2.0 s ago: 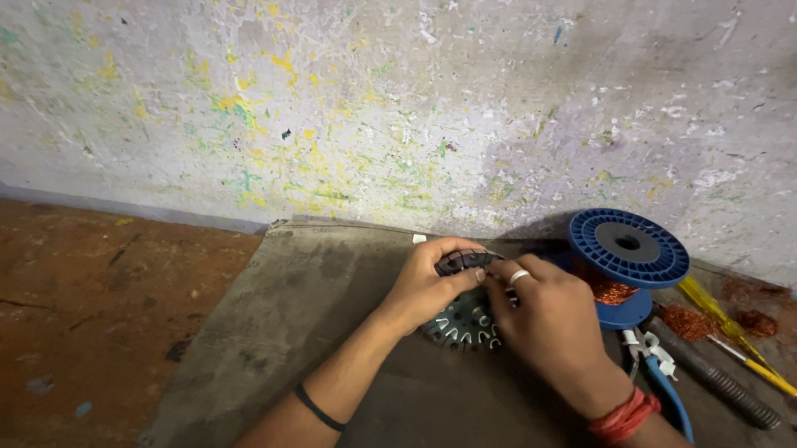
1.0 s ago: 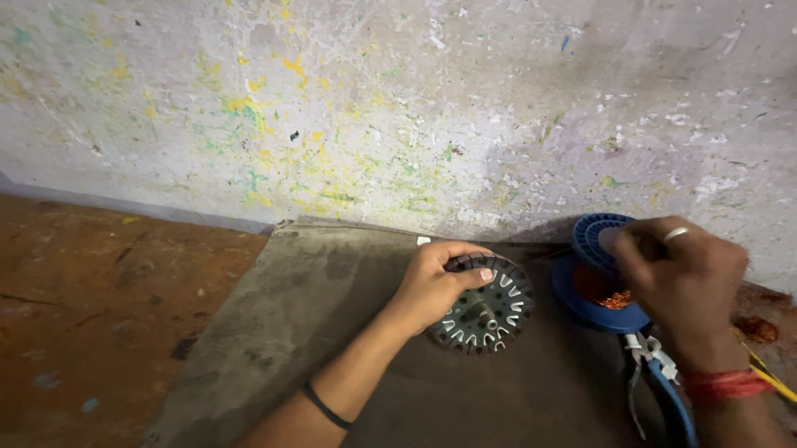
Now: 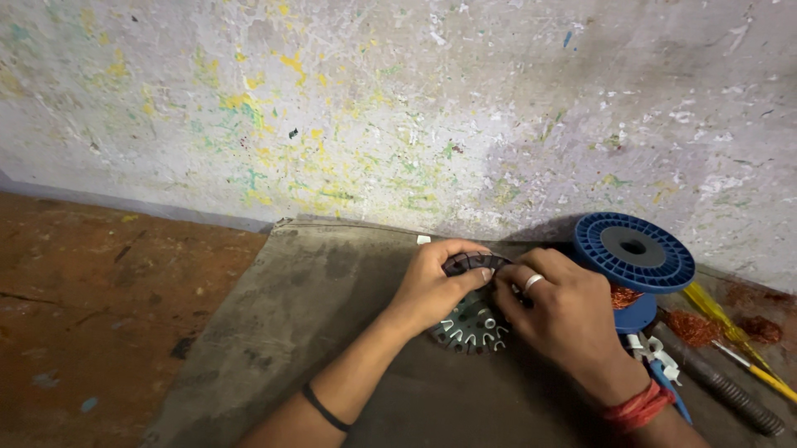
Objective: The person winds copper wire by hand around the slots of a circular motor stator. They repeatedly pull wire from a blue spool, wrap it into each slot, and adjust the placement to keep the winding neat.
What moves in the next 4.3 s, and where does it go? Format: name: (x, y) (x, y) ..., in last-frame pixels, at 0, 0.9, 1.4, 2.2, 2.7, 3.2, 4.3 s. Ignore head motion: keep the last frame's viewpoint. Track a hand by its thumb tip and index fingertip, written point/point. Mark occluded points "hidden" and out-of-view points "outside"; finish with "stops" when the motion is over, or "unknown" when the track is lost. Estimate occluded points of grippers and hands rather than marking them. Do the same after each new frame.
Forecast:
round slotted motor stator: (479, 302) (482, 303) (484, 303) (475, 302) (479, 302) (484, 303) (501, 315)
left hand: (487, 273)/(489, 258) (490, 274)/(492, 258) (489, 273)/(493, 260) (471, 267)/(487, 255) (479, 261)/(495, 252) (478, 260)/(500, 251) (499, 292)/(511, 263)
right hand: (502, 289)/(504, 275) (718, 231)/(723, 225) (763, 236)/(754, 234) (501, 283)/(491, 266) (517, 277)/(517, 269) (504, 268)/(514, 259) (534, 251)/(538, 247)

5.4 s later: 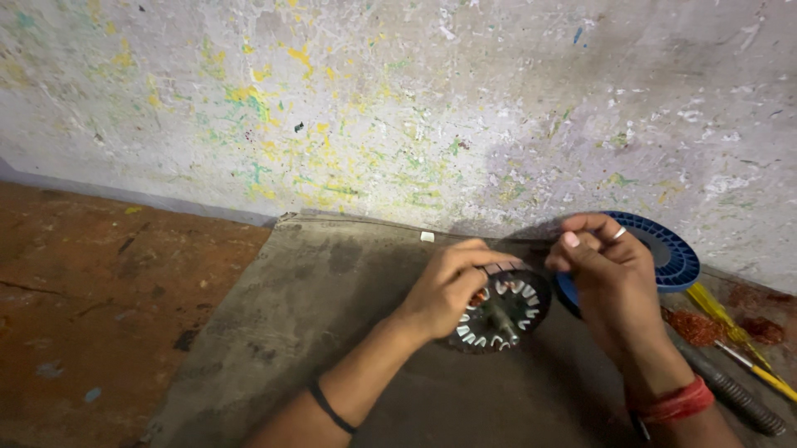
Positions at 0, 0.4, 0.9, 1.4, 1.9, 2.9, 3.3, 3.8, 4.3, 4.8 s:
round slotted motor stator: (499, 307) (491, 301) (495, 303) (488, 299) (484, 303) (441, 238) (455, 246) (455, 250) (463, 288) (472, 292)
left hand: (481, 276)/(512, 268) (492, 270)/(506, 253) (505, 277)/(500, 262) (492, 269)/(496, 247) (487, 275)/(502, 265) (436, 213)/(436, 201) (446, 221)/(443, 207) (437, 215)/(433, 204) (478, 255)/(480, 241) (496, 268)/(498, 253)
right hand: (570, 239)/(568, 230) (565, 243)/(560, 226) (593, 234)/(591, 222) (594, 231)/(587, 224) (756, 222)/(783, 212) (507, 289)/(527, 234) (501, 274)/(512, 234) (552, 255)/(537, 253) (673, 239)/(785, 205) (506, 277)/(507, 240)

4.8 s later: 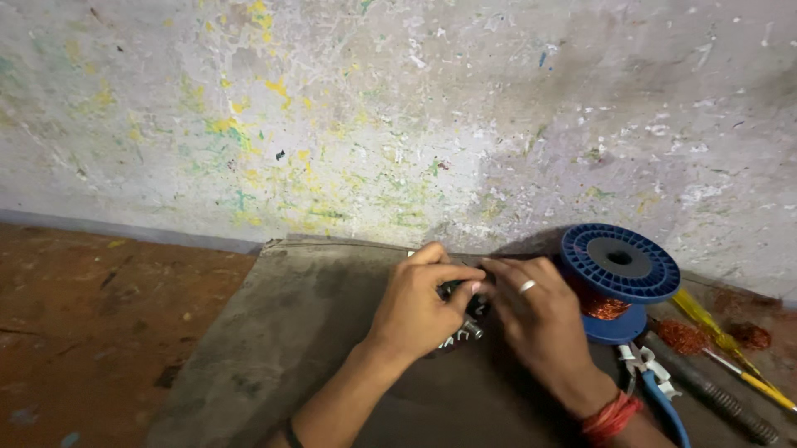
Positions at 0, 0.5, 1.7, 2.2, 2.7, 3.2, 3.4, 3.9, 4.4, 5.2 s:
round slotted motor stator: (455, 311) (447, 308) (441, 310) (439, 308) (457, 298) (457, 306) (462, 304) (464, 306) stops
left hand: (476, 286)/(478, 272) (462, 274)/(466, 269) (461, 276)/(461, 270) (455, 268)/(451, 261) (465, 282)/(474, 238) (458, 284)/(475, 253) (451, 283)/(472, 255) (450, 284)/(470, 263) (464, 296)/(483, 261) (454, 289)/(484, 270)
right hand: (487, 295)/(485, 259) (531, 270)/(544, 265) (664, 219)/(638, 218) (668, 246)/(721, 200) (483, 430)/(486, 355) (468, 316)/(474, 290) (489, 290)/(491, 270) (493, 302)/(499, 284) (500, 296)/(498, 284) (544, 259)/(549, 254)

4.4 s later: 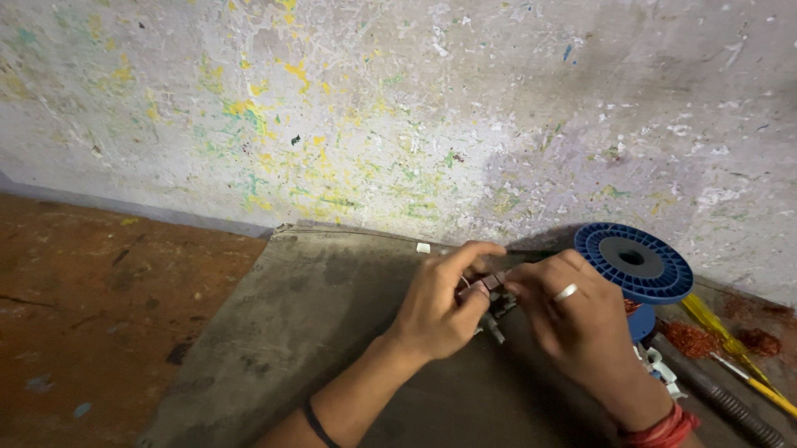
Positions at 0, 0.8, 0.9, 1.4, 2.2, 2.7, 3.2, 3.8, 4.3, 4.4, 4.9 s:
round slotted motor stator: (487, 302) (488, 300) (488, 301) (469, 292) (457, 289) stops
blue spool of copper wire: (619, 283) (619, 283) (619, 283) (619, 283) (619, 283) (619, 283) (619, 283) (619, 283) (621, 275) (617, 271) (560, 219)
left hand: (480, 288)/(501, 253) (470, 281)/(501, 262) (470, 279)/(498, 263) (468, 264)/(474, 242) (465, 256)/(472, 249) (470, 257)/(467, 248) (467, 257)/(460, 258) (452, 311)/(499, 283) (543, 365)/(563, 355) (556, 355)/(560, 363) (490, 249)/(461, 222)
right hand: (517, 289)/(516, 277) (563, 253)/(568, 249) (547, 260)/(556, 252) (515, 293)/(526, 284) (600, 243)/(611, 241) (744, 227)/(748, 236) (744, 204)/(775, 226) (763, 207)/(778, 227) (666, 254)/(674, 276) (663, 240)/(669, 256) (634, 225)/(595, 214)

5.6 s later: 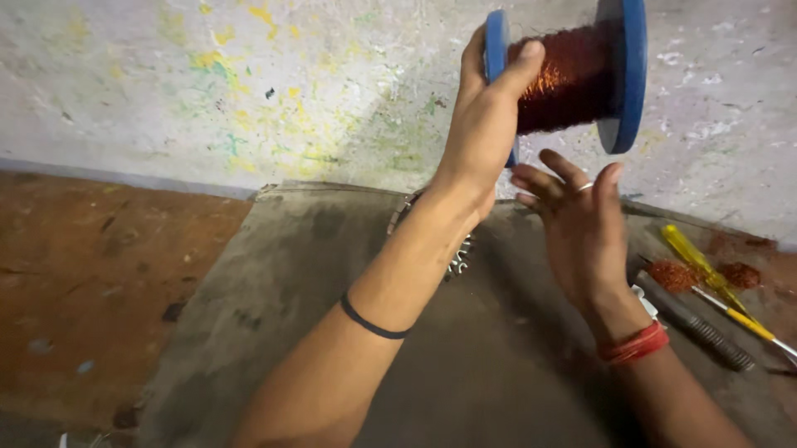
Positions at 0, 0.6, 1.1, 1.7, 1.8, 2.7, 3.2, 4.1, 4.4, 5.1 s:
blue spool of copper wire: (567, 77) (586, 147) (505, 97) (619, 167) (603, 138) (539, 79) (592, 73) (481, 185) (510, 172) (577, 143)
left hand: (536, 56)/(498, 22) (566, 108)/(524, 98) (490, 86)/(430, 21) (596, 149)/(615, 41) (557, 85)/(572, 59) (552, 87)/outside (599, 87)/(568, 0) (495, 167)/(524, 112) (524, 116)/(526, 69) (454, 145)/(454, 129)
right hand: (618, 168)/(541, 154) (540, 208)/(567, 161) (534, 212)/(517, 223) (662, 158)/(649, 162) (627, 190)/(604, 182) (518, 229)/(510, 226) (542, 201)/(527, 217) (578, 186)/(542, 195) (564, 197)/(535, 183) (605, 188)/(589, 171)

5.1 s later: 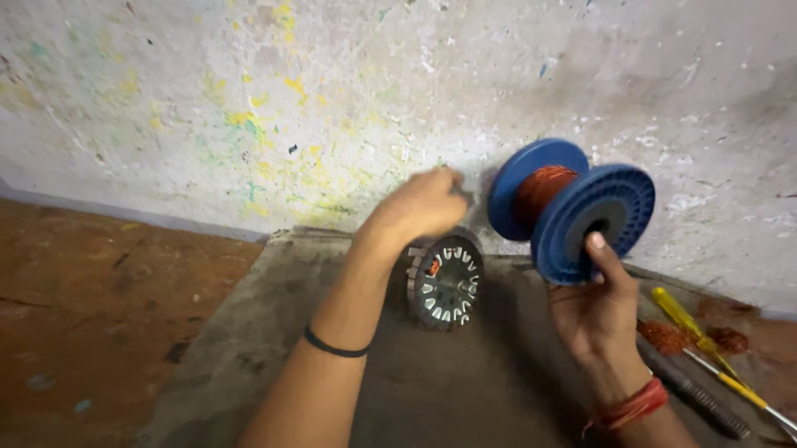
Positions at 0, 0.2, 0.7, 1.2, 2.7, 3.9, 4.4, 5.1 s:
round slotted motor stator: (446, 279) (445, 283) (464, 291) (461, 285) (469, 280) (458, 284) (441, 278) (445, 281)
blue spool of copper wire: (567, 208) (580, 242) (606, 286) stops
left hand: (459, 202)/(459, 188) (467, 247)/(459, 239) (484, 254)/(498, 246) (455, 227)/(467, 246) (470, 272)/(481, 254) (474, 276)/(476, 256) (451, 260)/(453, 243) (457, 263)/(457, 246)
right hand: (592, 248)/(578, 231) (597, 239)/(581, 231) (582, 253)/(555, 257) (549, 258)/(544, 249) (502, 257)/(502, 255) (519, 273)/(527, 281) (480, 290)/(482, 258) (470, 291)/(481, 291)

